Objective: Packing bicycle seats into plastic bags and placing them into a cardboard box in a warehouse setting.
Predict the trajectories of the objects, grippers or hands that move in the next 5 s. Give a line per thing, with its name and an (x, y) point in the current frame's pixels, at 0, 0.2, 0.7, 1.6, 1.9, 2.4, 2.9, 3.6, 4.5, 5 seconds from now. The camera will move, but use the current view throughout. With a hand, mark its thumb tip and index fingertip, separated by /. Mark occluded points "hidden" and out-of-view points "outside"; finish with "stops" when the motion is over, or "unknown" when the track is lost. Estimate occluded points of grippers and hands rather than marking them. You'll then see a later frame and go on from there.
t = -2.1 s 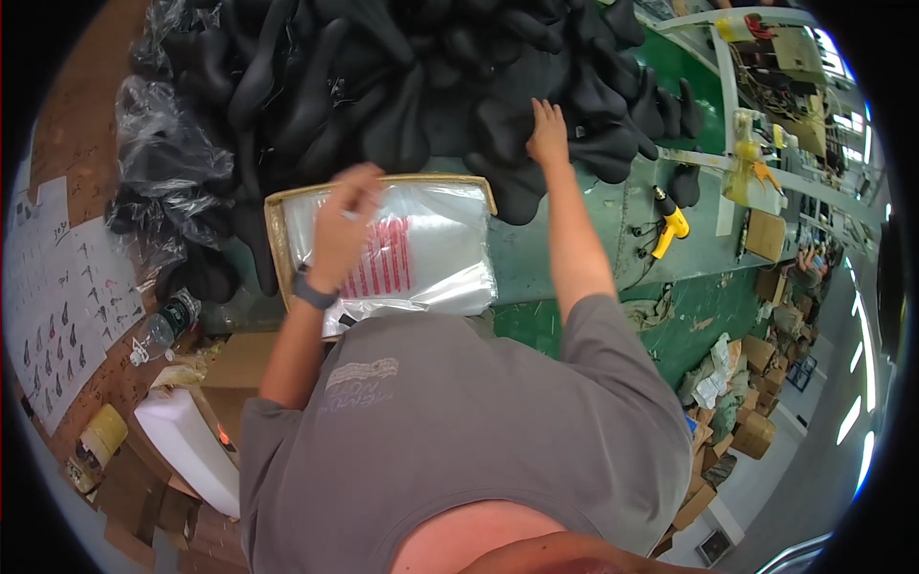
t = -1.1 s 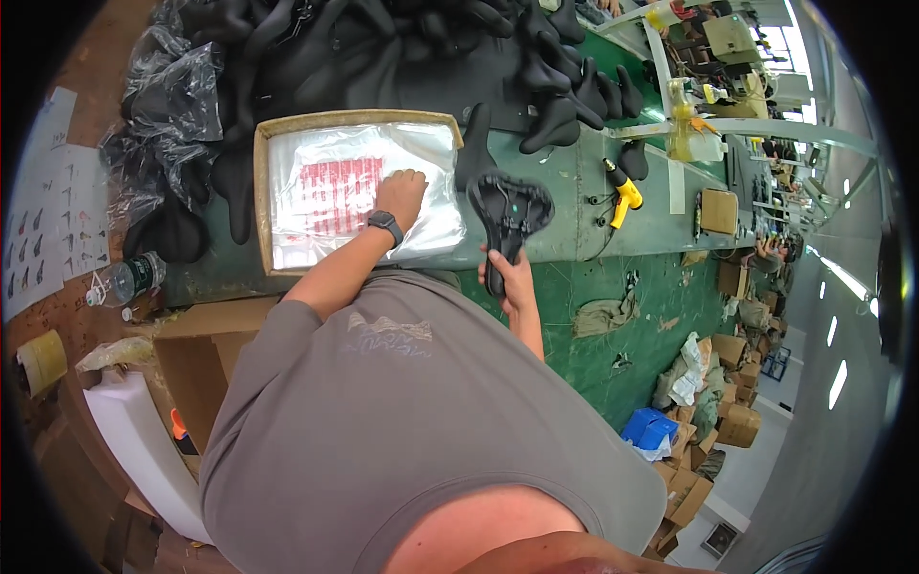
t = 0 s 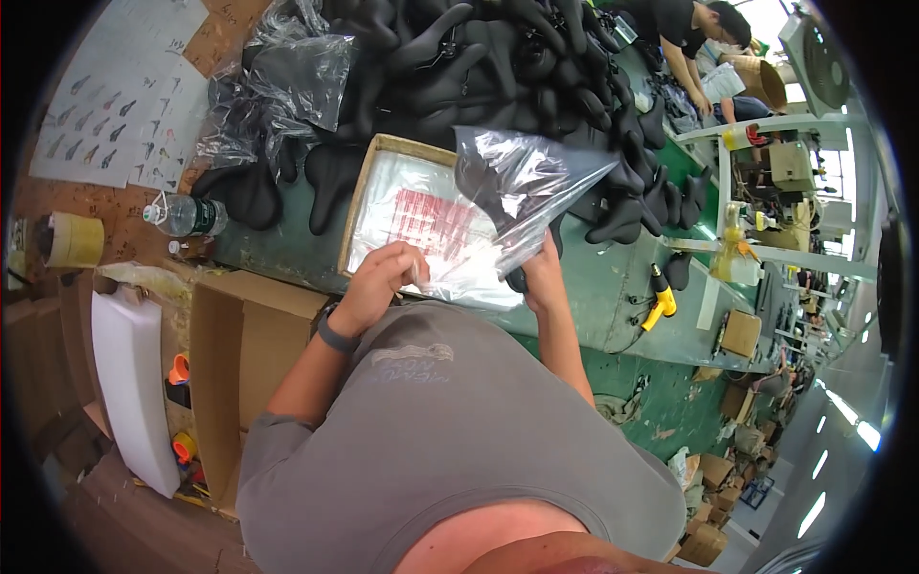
black bicycle seat: (510, 187) (395, 117) (293, 67) (293, 67) (293, 67) (293, 67) hidden hidden hidden hidden
black bicycle seat: (557, 220) (557, 220) (545, 233) (547, 259) (500, 197) (491, 211) (323, 21) (299, 64) stops
black bicycle seat: hidden hidden hidden hidden hidden hidden hidden (539, 192) (555, 275) (497, 224)
clear plastic bag: (526, 187) (393, 104) (293, 63) (293, 63) (293, 63) (293, 63) hidden hidden hidden hidden
clear plastic bag: hidden hidden (466, 229) (436, 227) (434, 232) (492, 204) (324, 17) (299, 64) stops
clear plastic bag: hidden hidden hidden hidden hidden hidden (445, 232) (438, 237) (441, 220) (489, 215)
left hand: (407, 269)/(422, 263) (442, 180)/(435, 148) (506, 214)/(500, 212) (485, 239)/(485, 239) (410, 222)/(425, 224) (477, 309)/(465, 310) (341, 29)/(345, 25) (510, 260)/(503, 253) (484, 232)/(483, 236) (472, 287)/(475, 286)
right hand: (510, 244)/(513, 222) (481, 220)/(478, 183) (541, 203)/(568, 206) (525, 306)/(527, 283) (505, 264)/(497, 247) (496, 279)/(517, 235) (510, 141)/(519, 134) (564, 181)/(583, 181) (529, 309)/(537, 304) (496, 281)/(502, 260)

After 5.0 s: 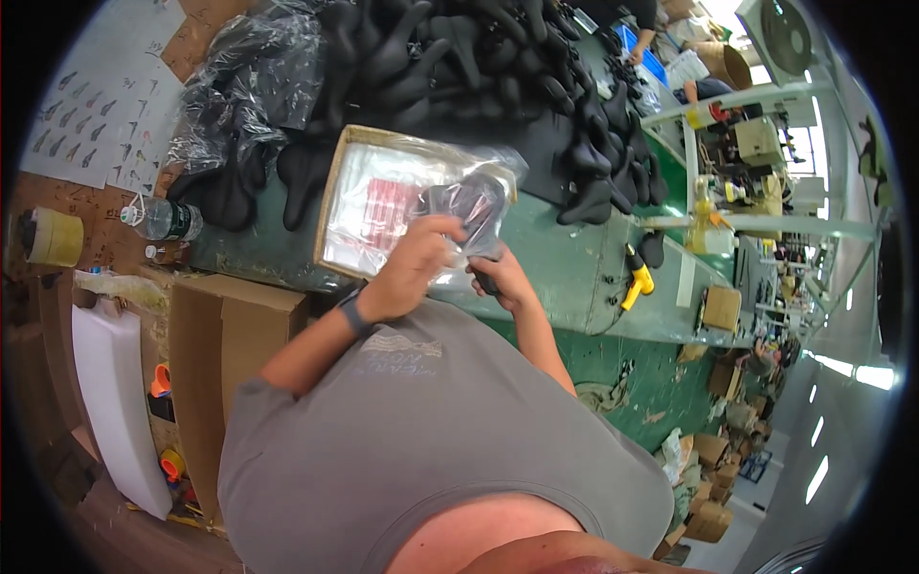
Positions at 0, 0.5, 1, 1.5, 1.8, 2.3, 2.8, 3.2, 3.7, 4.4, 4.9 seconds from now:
black bicycle seat: (468, 212) (301, 46) (261, 35) (261, 35) (261, 35) (261, 35) hidden hidden hidden hidden hidden
black bicycle seat: (458, 43) (458, 43) (460, 40) (547, 227) (519, 318) (529, 300) (528, 256) (465, 231) (461, 141) (270, 77) (270, 77)
black bicycle seat: (223, 197) (223, 197) (223, 197) (223, 197) (223, 197) (223, 197) (223, 197) (223, 197) (223, 197) (222, 206) (208, 181)
clear plastic bag: (459, 201) (290, 37) (261, 35) (261, 35) (261, 35) (261, 35) hidden hidden hidden hidden hidden
clear plastic bag: hidden (412, 225) (412, 225) (408, 227) (413, 220) (397, 209) (395, 207) (406, 215) (472, 133) (270, 77) (270, 77)
left hand: (448, 257)/(451, 257) (299, 36)/(311, 30) (467, 234)/(473, 222) (482, 242)/(476, 233) (482, 234)/(474, 227) (459, 223)/(453, 226) (463, 235)/(458, 233) (453, 214)/(452, 213) (402, 227)/(387, 192) (229, 209)/(228, 243) (232, 199)/(215, 205)
right hand: (472, 260)/(476, 240) (478, 140)/(481, 115) (459, 78)/(481, 67) (550, 276)/(533, 263) (510, 324)/(501, 329) (518, 309)/(515, 316) (519, 292)/(523, 283) (483, 277)/(500, 235) (451, 194)/(449, 180) (419, 254)/(418, 223) (404, 245)/(396, 214)

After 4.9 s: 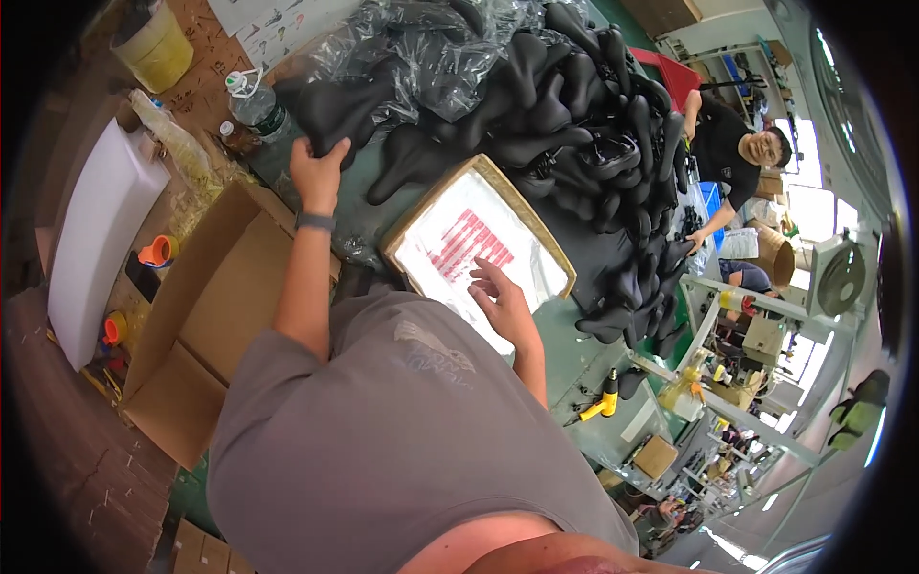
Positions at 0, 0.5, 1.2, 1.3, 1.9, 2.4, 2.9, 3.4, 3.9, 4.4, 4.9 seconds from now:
black bicycle seat: (333, 109) (525, 332) (522, 373) (542, 359) (493, 284) (546, 268) (514, 9) (527, 28) (527, 28) (527, 28) hidden
black bicycle seat: hidden hidden hidden hidden hidden hidden hidden (326, 117) (318, 68) (483, 226) (550, 361)
clear plastic bag: (477, 251) (477, 251) (461, 248) (465, 245) (476, 254) (548, 264) (518, 14) (527, 28) (527, 28) (527, 28) hidden
left hand: (345, 143)/(322, 134) (512, 310)/(540, 292) (510, 294)/(502, 290) (508, 298)/(501, 291) (496, 257)/(491, 255) (479, 289)/(480, 296) (490, 30)/(488, 25) (335, 117)/(335, 129) (337, 72)/(312, 73) (483, 268)/(494, 256) (531, 315)/(524, 310)
right hand: (473, 288)/(479, 258) (542, 380)/(509, 370) (506, 390)/(511, 387) (527, 376)/(530, 372) (492, 332)/(517, 300) (531, 303)/(538, 292) (477, 290)/(505, 259) (468, 294)/(483, 265) (477, 326)/(491, 301) (534, 280)/(499, 255) (528, 379)/(526, 372)

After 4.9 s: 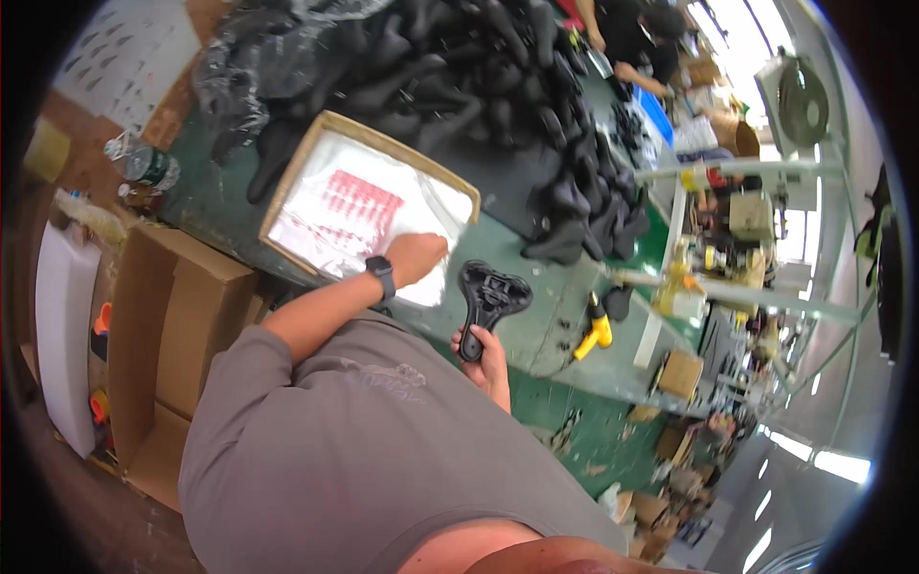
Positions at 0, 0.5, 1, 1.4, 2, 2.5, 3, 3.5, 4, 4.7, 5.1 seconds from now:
black bicycle seat: (490, 298) (477, 331) (450, 246) (423, 258) (241, 102) (212, 131) stops
black bicycle seat: (274, 152) (274, 152) (274, 152) (274, 152) (280, 152) (284, 152) (275, 139) (503, 300) (485, 328) (433, 193) (354, 198)
clear plastic bag: (370, 212) (368, 217) (366, 211) (364, 216) (234, 103) (211, 134) stops
clear plastic bag: hidden hidden hidden hidden hidden (382, 213) (382, 213) (372, 218) (368, 213) (351, 219) (307, 176)
left hand: (442, 253)/(434, 250) (425, 253)/(418, 247) (399, 234)/(399, 238) (412, 238)/(418, 233) (254, 148)/(263, 132) (293, 185)/(264, 171) (254, 201)/(279, 231) (423, 264)/(413, 261) (414, 239)/(412, 239) (289, 215)/(298, 214) (294, 173)/(300, 181)
right hand: (471, 326)/(470, 320) (464, 357)/(471, 348) (439, 296)/(453, 268) (428, 290)/(446, 251) (315, 204)/(310, 180) (344, 246)/(352, 218) (347, 243)/(349, 216) (487, 318)/(482, 316) (468, 351)/(483, 338) (418, 246)/(414, 231) (369, 252)/(394, 183)

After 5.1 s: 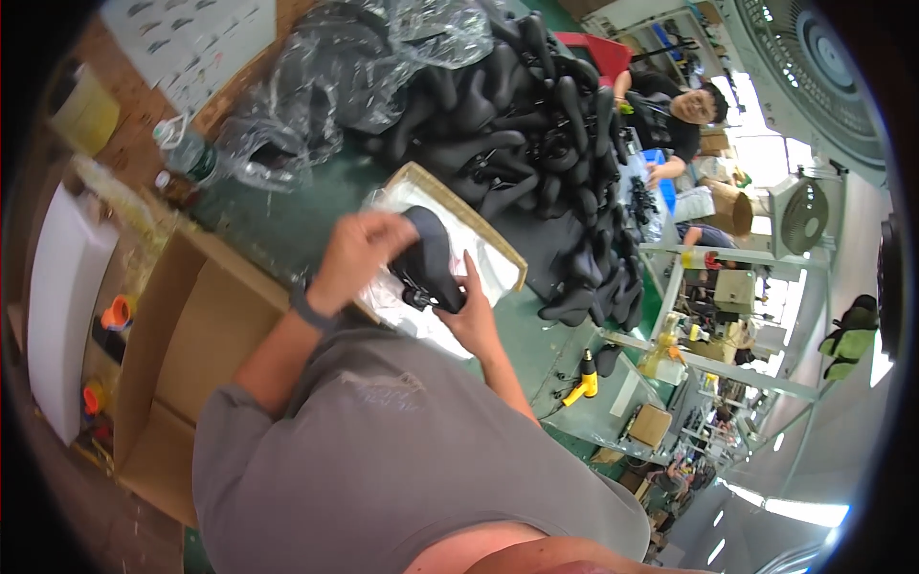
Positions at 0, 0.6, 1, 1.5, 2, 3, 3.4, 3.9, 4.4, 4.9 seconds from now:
black bicycle seat: (427, 258) (305, 76) (290, 107) (290, 107) (290, 107) (290, 107) (290, 107) hidden hidden hidden
black bicycle seat: (467, 151) (467, 151) (447, 172) (493, 283) (486, 373) (466, 284) (446, 196) (333, 63) stops
black bicycle seat: hidden hidden (501, 201) (501, 201) (501, 201) (501, 201) (501, 201) (501, 201) (513, 225) (463, 382)
clear plastic bag: (409, 244) (302, 85) (289, 110) (289, 110) (289, 110) (289, 110) (289, 110) hidden hidden hidden
clear plastic bag: hidden (433, 256) (433, 256) (419, 261) (417, 265) (473, 286) (454, 184) (333, 63) stops
left hand: (406, 243)/(407, 250) (281, 117)/(295, 113) (352, 191)/(349, 182) (463, 300)/(467, 293) (460, 293)/(454, 291) (443, 316)/(449, 320) (460, 274)/(464, 252) (340, 106)/(342, 104) (476, 295)/(470, 290) (468, 312)/(465, 296)
right hand: (436, 312)/(469, 254) (481, 158)/(498, 125) (502, 174)/(502, 168) (495, 337)/(498, 318) (474, 394)/(471, 392) (476, 326)/(477, 313) (482, 308)/(491, 281) (516, 208)/(527, 210) (542, 229)/(549, 235) (458, 396)/(453, 402)

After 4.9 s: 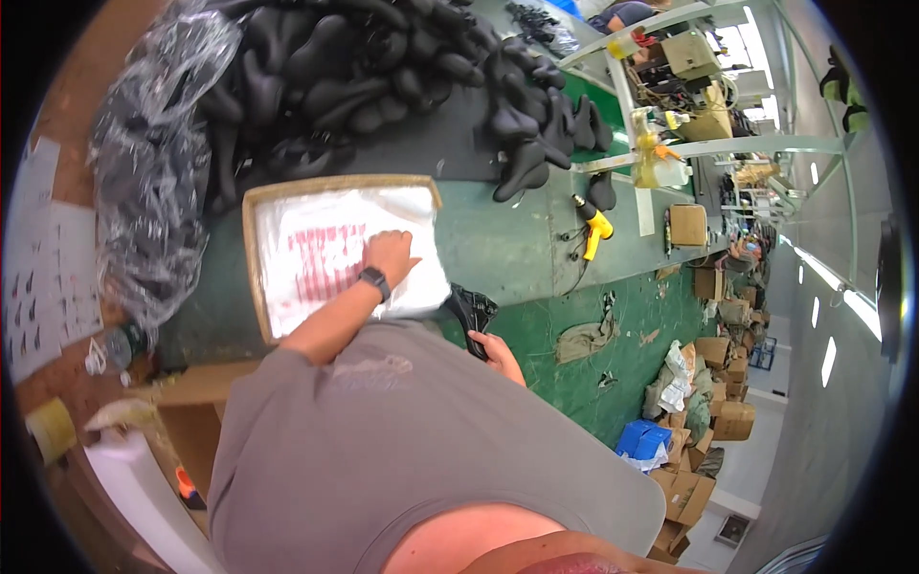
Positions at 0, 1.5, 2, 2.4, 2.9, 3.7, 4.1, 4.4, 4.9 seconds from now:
black bicycle seat: (468, 313) (150, 143) (119, 196) stops
black bicycle seat: (224, 155) hidden (224, 152) (218, 175) (219, 177) (437, 258) (493, 305) (500, 311) (423, 243)
clear plastic bag: (347, 255) (157, 145) (121, 200) stops
left hand: (418, 256)/(404, 245) (140, 213)/(145, 187) (241, 183)/(222, 189) (210, 226)/(203, 215) (225, 220)/(205, 221) (390, 353)/(385, 351) (421, 247)/(404, 244) (413, 257)/(401, 255) (358, 258)/(362, 258)
right hand: (470, 331)/(472, 337) (356, 279)/(336, 246) (380, 246)/(375, 218) (345, 249)/(332, 222) (366, 319)/(349, 292) (407, 357)/(389, 315) (494, 307)/(485, 315) (497, 315)/(485, 325) (443, 292)/(440, 252)

